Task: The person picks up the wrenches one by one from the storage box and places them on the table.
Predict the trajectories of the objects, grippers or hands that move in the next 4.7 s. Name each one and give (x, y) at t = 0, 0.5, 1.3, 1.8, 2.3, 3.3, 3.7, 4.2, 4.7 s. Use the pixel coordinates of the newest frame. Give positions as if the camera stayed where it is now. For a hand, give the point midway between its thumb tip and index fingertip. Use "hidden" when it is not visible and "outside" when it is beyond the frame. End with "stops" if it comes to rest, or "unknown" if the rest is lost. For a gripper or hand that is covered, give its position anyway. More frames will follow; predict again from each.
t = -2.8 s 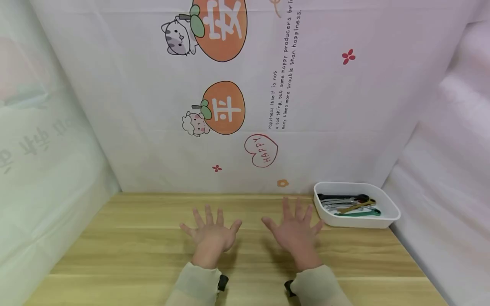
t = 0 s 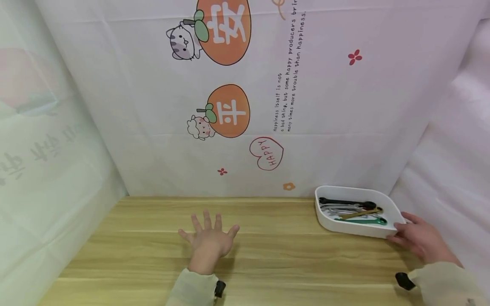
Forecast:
white plastic storage box: (359, 212) (349, 213) (326, 221) (325, 222) (313, 225) (287, 237) (284, 237) (277, 241) (272, 243)
green wrench: (361, 221) (350, 223) (328, 232) (327, 232) (315, 237) (290, 248) (288, 249) (280, 252) (275, 254)
gold wrench: (361, 213) (350, 215) (330, 222) (328, 222) (317, 226) (292, 237) (290, 238) (283, 241) (278, 243)
right hand: (406, 219) (394, 221) (372, 222) (368, 223) (356, 227) (331, 237) (330, 236) (323, 240) (318, 242)

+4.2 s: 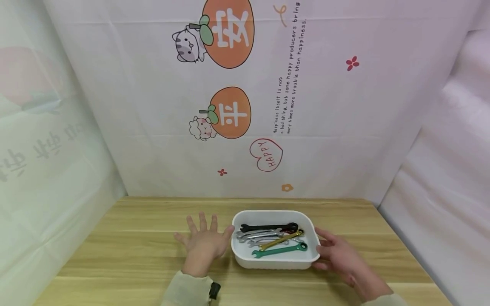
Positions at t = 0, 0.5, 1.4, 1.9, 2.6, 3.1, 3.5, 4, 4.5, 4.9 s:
white plastic storage box: (276, 240) (271, 242) (269, 243) (265, 243) (260, 246) (258, 247) stops
green wrench: (279, 250) (275, 252) (274, 253) (270, 254) (265, 257) (262, 259) stops
gold wrench: (282, 240) (276, 242) (276, 242) (273, 245) (264, 250) (261, 252) (253, 259) stops
right hand: (320, 239) (315, 241) (314, 241) (311, 242) (306, 244) (304, 245) (303, 246) (302, 246) (320, 206) (298, 198)

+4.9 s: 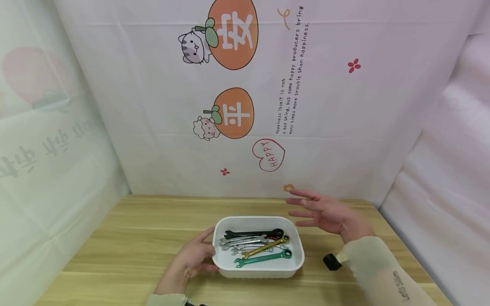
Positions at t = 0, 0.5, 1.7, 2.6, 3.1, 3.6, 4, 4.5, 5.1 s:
green wrench: (263, 258) (263, 258) (262, 258) (263, 263) (263, 264) (262, 261) (262, 261) (262, 255) (267, 236)
right hand: (299, 197) (272, 219) (264, 245) (264, 260) (264, 263) (264, 262) (265, 260) (266, 255) (269, 231)

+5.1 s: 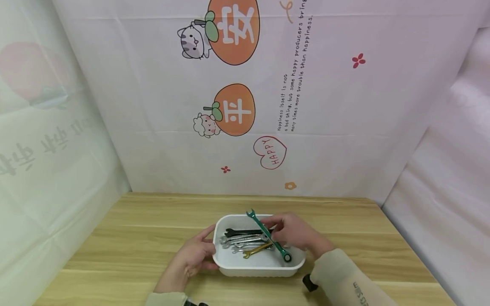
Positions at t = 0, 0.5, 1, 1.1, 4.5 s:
green wrench: (269, 235) (286, 221) (313, 220) (316, 224) (407, 254)
right hand: (270, 230) (287, 211) (316, 211) (319, 214) (399, 236)

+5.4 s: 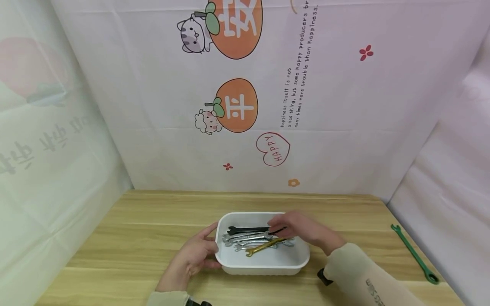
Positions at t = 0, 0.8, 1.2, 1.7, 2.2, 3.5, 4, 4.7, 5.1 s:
gold wrench: (269, 244) (263, 249) (263, 250) (263, 252) (263, 251) (276, 222) (304, 213) (349, 244) (375, 254)
right hand: (277, 223) (276, 242) (271, 248) (270, 248) (268, 247) (278, 214) (308, 204) (351, 233) (378, 244)

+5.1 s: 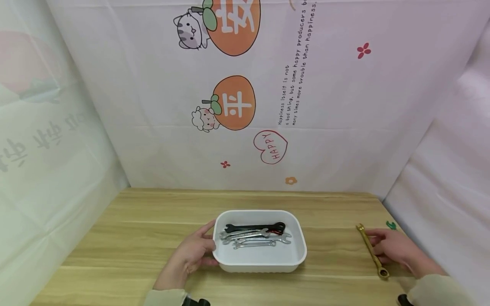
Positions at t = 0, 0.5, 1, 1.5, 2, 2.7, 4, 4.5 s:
gold wrench: (371, 251) (387, 253) (390, 253) (397, 251) stops
right hand: (374, 241) (392, 245) (393, 241) (396, 240) unknown

